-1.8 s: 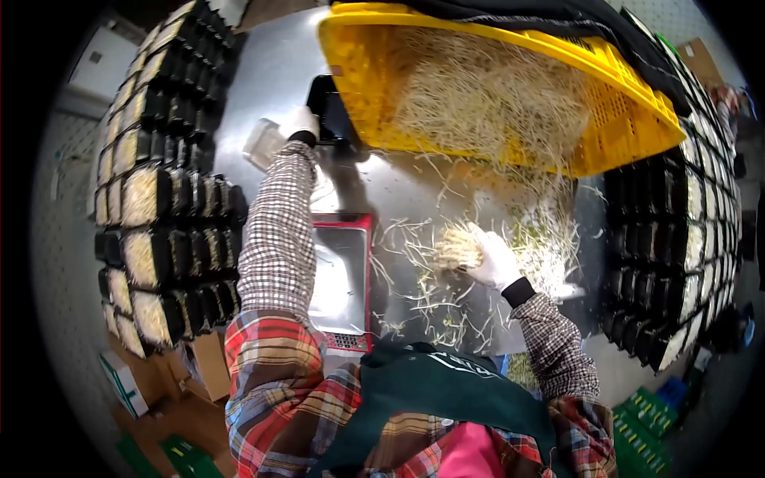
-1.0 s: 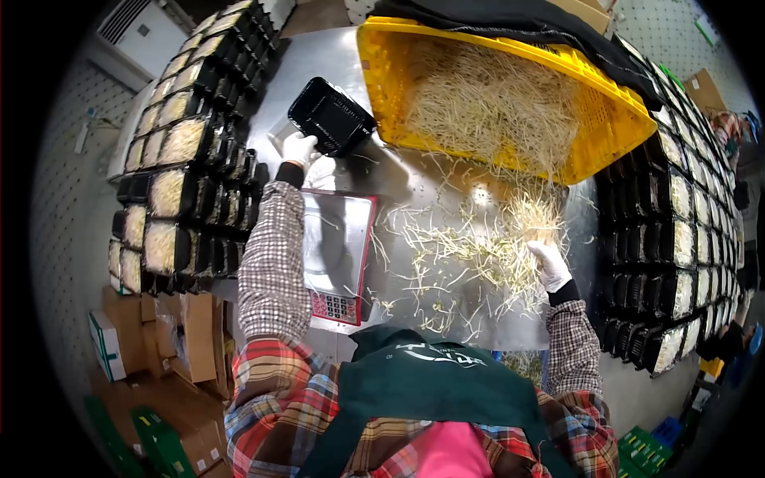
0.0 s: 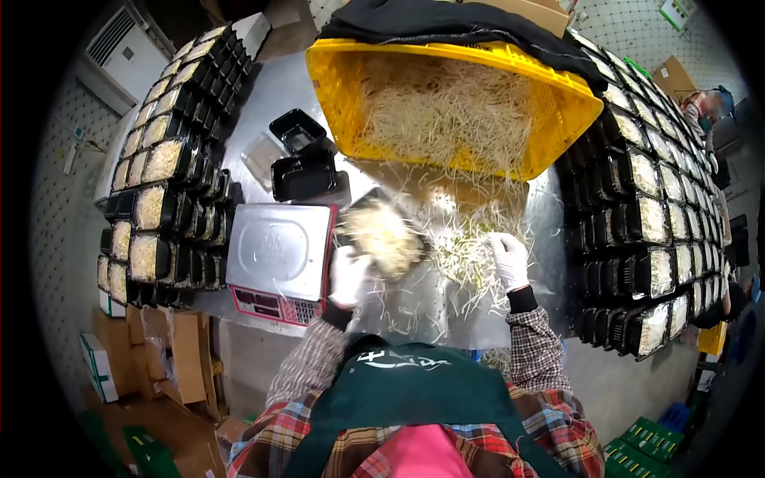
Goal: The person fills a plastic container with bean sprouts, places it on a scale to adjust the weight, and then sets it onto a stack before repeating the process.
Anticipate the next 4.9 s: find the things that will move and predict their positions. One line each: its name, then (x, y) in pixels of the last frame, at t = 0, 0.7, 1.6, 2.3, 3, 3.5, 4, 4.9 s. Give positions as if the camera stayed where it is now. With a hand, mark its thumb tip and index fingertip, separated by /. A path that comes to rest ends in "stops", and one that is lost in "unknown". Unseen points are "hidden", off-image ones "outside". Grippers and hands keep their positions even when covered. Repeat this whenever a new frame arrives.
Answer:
black plastic container: (382, 234) (265, 250) stops
handful of bean sprouts: (381, 234) (260, 248) stops
bunch of bean sprouts: hidden hidden hidden (428, 232) (427, 231) (439, 244) (416, 276) (421, 269)
left hand: (367, 259)/(358, 250) (372, 257)/(364, 231) (450, 63)/(457, 41) (403, 237)/(403, 195) (408, 226)/(409, 205) (413, 255)/(411, 242) (408, 265)/(407, 211) (398, 248)/(403, 240)
right hand: (487, 239)/(487, 236) (489, 118)/(509, 82) (499, 88)/(504, 83) (466, 229)/(455, 187) (450, 231)/(437, 197) (486, 214)/(477, 200) (429, 261)/(425, 213) (467, 218)/(464, 212)

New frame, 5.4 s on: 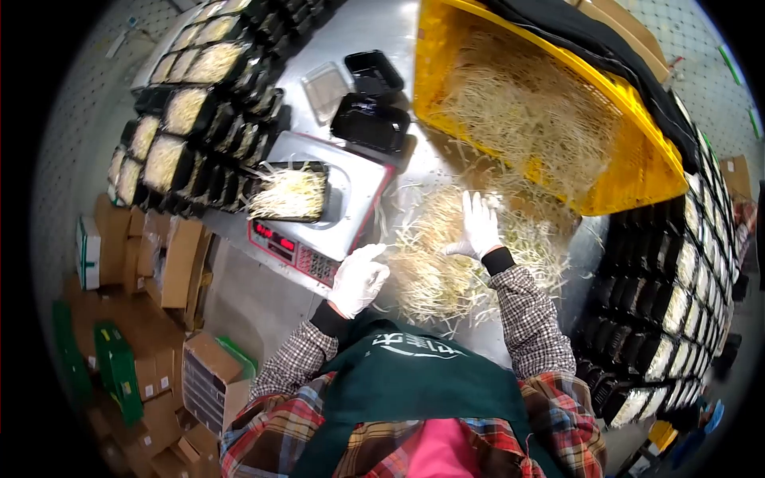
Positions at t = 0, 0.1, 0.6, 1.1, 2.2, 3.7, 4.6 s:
handful of bean sprouts: hidden hidden (437, 216) (383, 176) (260, 192) (263, 197) (302, 191)
left hand: (380, 272)/(382, 267) (346, 263)/(346, 257) (280, 193)/(276, 170) (240, 181)/(243, 160) (249, 211)/(250, 159) (242, 203)/(253, 162) (287, 202)/(275, 168)
right hand: (445, 252)/(472, 191) (442, 250)/(465, 190) (446, 239)/(457, 198) (388, 214)/(384, 162) (289, 202)/(261, 158) (466, 192)/(467, 182) (319, 176)/(322, 175)

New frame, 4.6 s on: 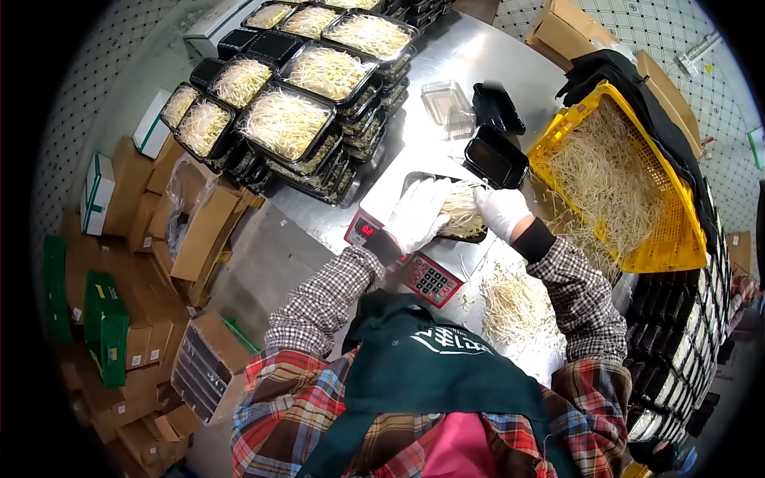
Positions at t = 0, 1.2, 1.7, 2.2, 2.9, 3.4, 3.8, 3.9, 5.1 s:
clear plastic lid: (448, 108) (448, 108) (448, 108) (448, 108) (448, 108) (448, 108) (448, 108) (448, 108) (462, 198)
left hand: (447, 217)/(447, 180) (441, 199)/(448, 180) (425, 228)/(427, 159) (446, 204)/(444, 176) (414, 221)/(414, 159) (447, 204)/(445, 176) (439, 140)/(437, 134) (443, 111)/(434, 104) (438, 180)/(449, 164)
right hand: (482, 201)/(483, 200) (466, 218)/(460, 184) (468, 232)/(483, 175) (459, 211)/(452, 190) (456, 231)/(455, 182) (458, 202)/(459, 182) (530, 206)/(531, 190) (544, 224)/(547, 210) (509, 190)/(525, 156)

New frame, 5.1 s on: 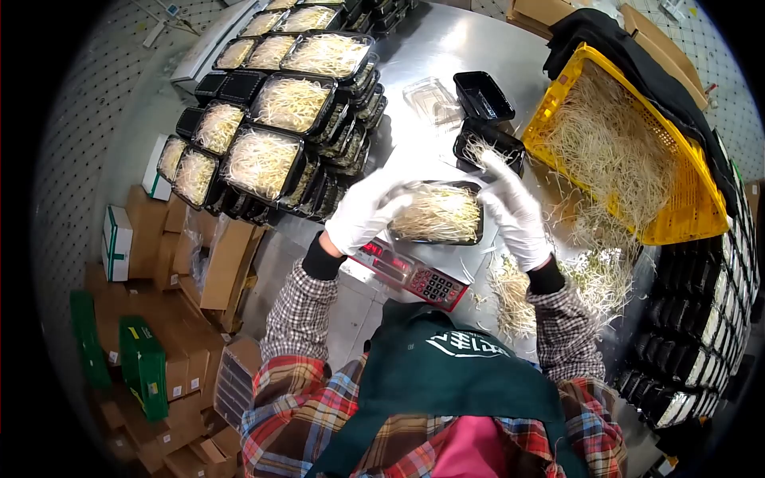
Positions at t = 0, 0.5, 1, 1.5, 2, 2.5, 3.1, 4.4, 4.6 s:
stack of packed sprout containers: (304, 130) (304, 130) (304, 130) (304, 130) (304, 130) (304, 130) (304, 130) (356, 78) (364, 65)
handful of bean sprouts: (435, 213) (450, 214) (453, 215) (448, 215) (433, 214) stops
left hand: (407, 195)/(415, 176) (438, 202)/(429, 174) (438, 208)/(427, 179) (436, 208)/(427, 178) (399, 185)/(407, 180) (404, 209)/(397, 212) (380, 229)/(383, 227) (315, 135)/(327, 136) (323, 112)/(333, 117)
right hand: (483, 193)/(496, 152) (474, 186)/(476, 182) (470, 187)/(471, 185) (469, 208)/(485, 205) (469, 214)/(481, 218) (467, 213)/(480, 221) (469, 212)/(486, 208) (333, 48)/(351, 9) (346, 32)/outside

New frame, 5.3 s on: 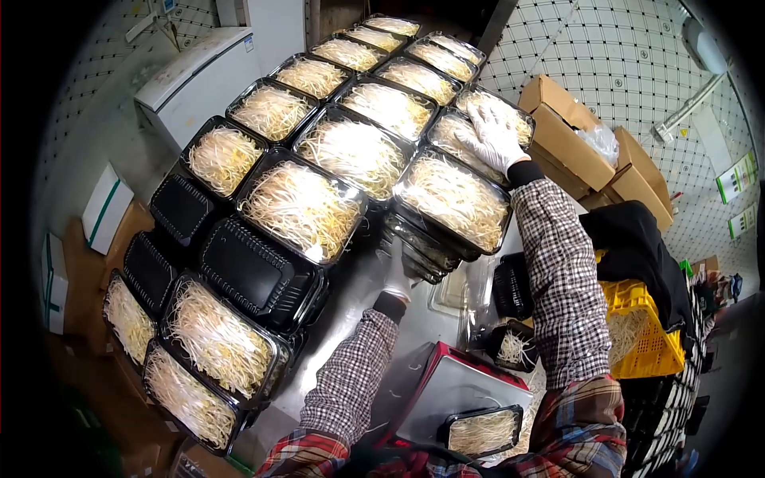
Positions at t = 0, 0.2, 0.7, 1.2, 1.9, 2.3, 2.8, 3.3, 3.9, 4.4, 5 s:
black plastic container: (484, 431) (484, 431) (484, 431) (442, 387) (374, 287) stops
black plastic container: (513, 347) (513, 347) (513, 347) (513, 347) (513, 347) (513, 347) (513, 347) (513, 347) (508, 335) (515, 338) (525, 420)
clear plastic lid: (484, 431) (484, 431) (484, 431) (443, 389) (378, 290) stops
stack of packed sprout containers: (457, 194) (457, 196) (434, 177) stops
bunch of bean sprouts: (537, 441) (537, 441) (537, 441) (537, 441) (537, 441) (539, 436) (535, 435) (565, 435) (533, 437) (542, 419) (543, 441)
handful of bean sprouts: (483, 431) (483, 431) (483, 431) (442, 389) (377, 290) stops
left hand: (393, 240)/(389, 239) (394, 238)/(383, 244) (427, 347)/(407, 317) (405, 391)/(397, 372) (479, 390)/(503, 366) (522, 448)/(552, 413) (528, 433)/(527, 428) (526, 440)/(527, 434) (507, 337)/(498, 315) (520, 318)/(513, 311) (520, 410)/(527, 394)
right hand: (455, 136)/(472, 105) (466, 133)/(481, 103) (553, 376)/(563, 348) (482, 414)/(486, 403) (513, 474)/(549, 456) (530, 457)/(557, 425) (546, 438)/(555, 423) (578, 443)/(581, 429) (523, 459)/(552, 425) (541, 430)/(552, 411) (559, 441)/(565, 427)

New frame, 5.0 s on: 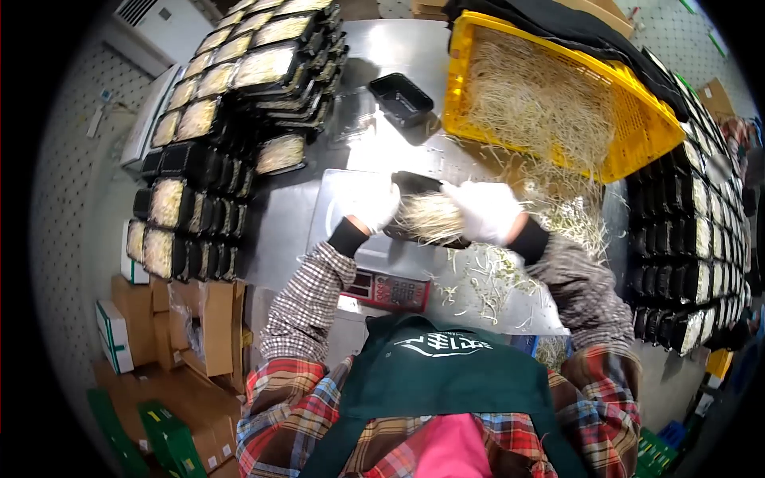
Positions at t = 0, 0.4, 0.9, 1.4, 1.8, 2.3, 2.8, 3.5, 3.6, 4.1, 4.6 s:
black plastic container: (429, 210) (395, 235) (391, 234) (386, 219) stops
bunch of bean sprouts: (429, 216) (383, 239) (407, 233) (377, 239) (399, 218) stops
bunch of bean sprouts: hidden hidden hidden hidden hidden hidden (504, 113) (537, 97) (547, 120) (538, 205) (529, 189)
left hand: (391, 186)/(392, 168) (386, 256)/(367, 207) (391, 249)/(399, 208) (343, 220)/(343, 192) (377, 231)/(382, 204) (480, 180)/(489, 140) (487, 106)/(488, 82) (523, 97)/(517, 75) (537, 129)/(527, 92) (513, 227)/(531, 184) (511, 178)/(514, 163)
right hand: (460, 215)/(448, 189) (387, 253)/(359, 213) (436, 232)/(439, 229) (397, 230)/(392, 217) (461, 259)/(464, 243) (575, 217)/(584, 205) (517, 115)/(528, 87) (555, 104)/(552, 89) (565, 129)/(560, 108) (544, 247)/(555, 194) (546, 187)/(545, 180)

